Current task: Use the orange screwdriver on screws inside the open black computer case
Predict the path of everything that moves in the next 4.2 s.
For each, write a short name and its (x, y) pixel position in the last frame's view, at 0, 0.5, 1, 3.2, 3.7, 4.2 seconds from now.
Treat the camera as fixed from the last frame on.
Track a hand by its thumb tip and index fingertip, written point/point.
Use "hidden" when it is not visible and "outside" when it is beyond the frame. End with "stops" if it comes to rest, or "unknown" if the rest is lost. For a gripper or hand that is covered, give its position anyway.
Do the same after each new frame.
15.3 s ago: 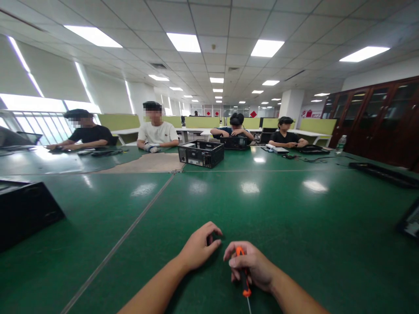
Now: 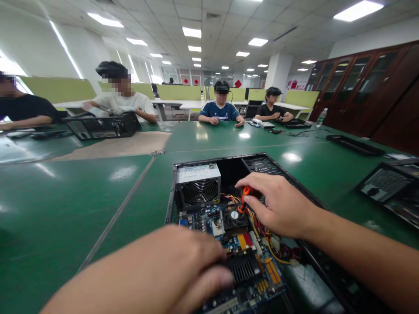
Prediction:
orange and black screwdriver: (245, 198) (249, 206) (240, 212) (162, 245) (190, 240) (203, 237)
open black computer case with blue motherboard: (239, 240) (234, 239) (233, 239) outside stops
left hand: (233, 269)/(225, 273) (232, 237)/(233, 212) (222, 244)/(224, 211) unknown
right hand: (248, 197)/(236, 189) (251, 205)/(238, 202) (244, 214)/(230, 211) (124, 269)/(137, 241) unknown

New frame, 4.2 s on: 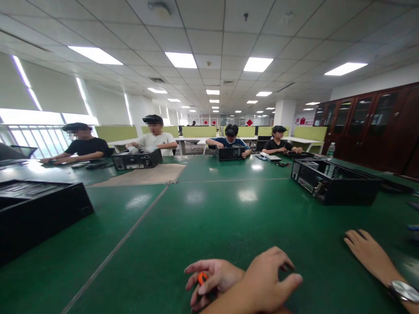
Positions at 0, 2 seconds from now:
orange and black screwdriver: (203, 279) (216, 285)
open black computer case with dark blue fan: (230, 154) (236, 180)
left hand: (303, 284)/(298, 273) (246, 192)/(245, 182)
right hand: (358, 247)/(344, 244) (355, 237)/(346, 241)

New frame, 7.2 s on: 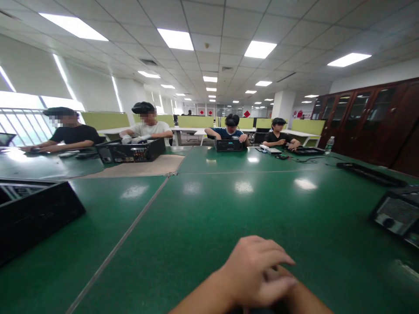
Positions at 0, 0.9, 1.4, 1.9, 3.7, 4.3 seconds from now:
orange and black screwdriver: hidden (242, 273) (242, 274) (242, 274) (231, 257) (361, 264)
open black computer case with cyan fan: (230, 144) (230, 144) (230, 144) (230, 144) (242, 166) hidden
left hand: (298, 286)/(296, 271) (212, 227)/(209, 235) (214, 229)/(211, 237) (215, 230)/(211, 238) (238, 175)/(232, 166) unknown
right hand: (229, 273)/(226, 271) (236, 295)/(220, 284) (236, 297)/(220, 284) (235, 297)/(220, 286) (367, 222)/(351, 213) (371, 270)/(331, 241)

